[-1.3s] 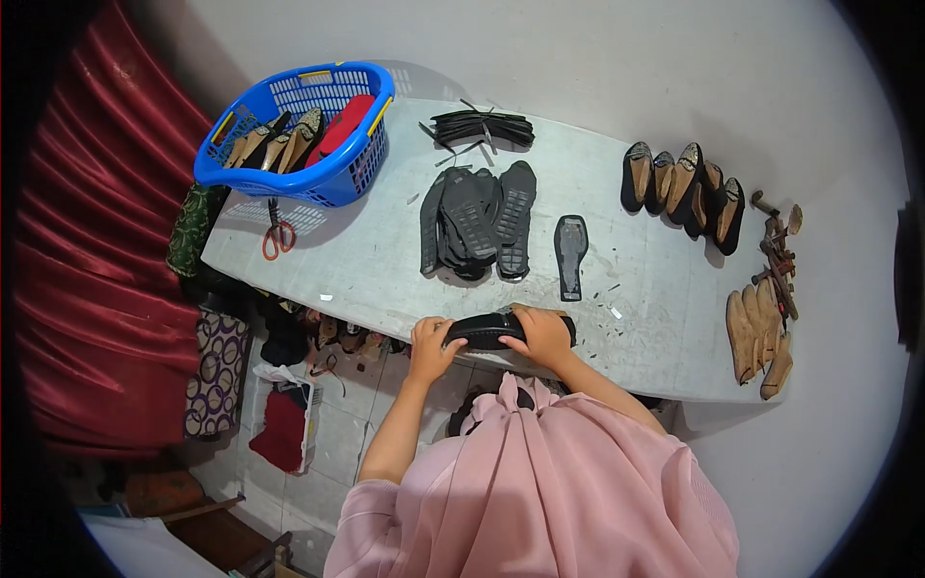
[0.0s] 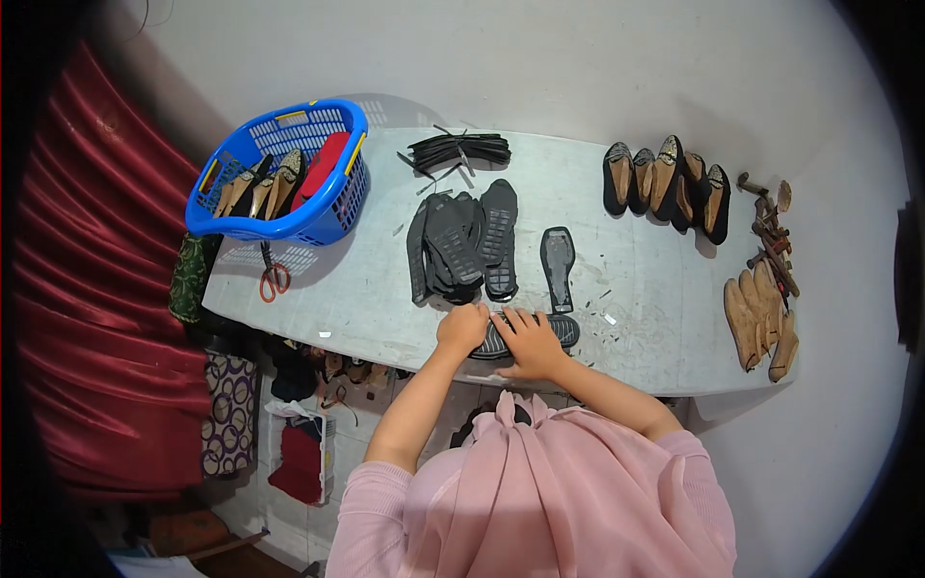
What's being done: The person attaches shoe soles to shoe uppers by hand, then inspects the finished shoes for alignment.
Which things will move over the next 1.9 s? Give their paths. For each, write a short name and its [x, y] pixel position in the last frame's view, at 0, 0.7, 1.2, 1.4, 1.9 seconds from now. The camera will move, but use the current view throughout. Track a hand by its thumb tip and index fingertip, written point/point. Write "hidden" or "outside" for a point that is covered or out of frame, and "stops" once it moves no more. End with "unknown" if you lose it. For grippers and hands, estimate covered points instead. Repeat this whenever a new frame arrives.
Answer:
black shoe with rubber sole: [517, 335] [510, 314] [517, 318] [515, 341] [519, 341]
left hand: [485, 303]/[475, 322] [500, 335]/[498, 313] [507, 338]/[497, 301] [506, 363]/[499, 329] [520, 344]/[512, 327]
right hand: [501, 362]/[496, 313] [537, 332]/[529, 306] [537, 339]/[532, 297] [541, 366]/[533, 326] [536, 348]/[535, 324]

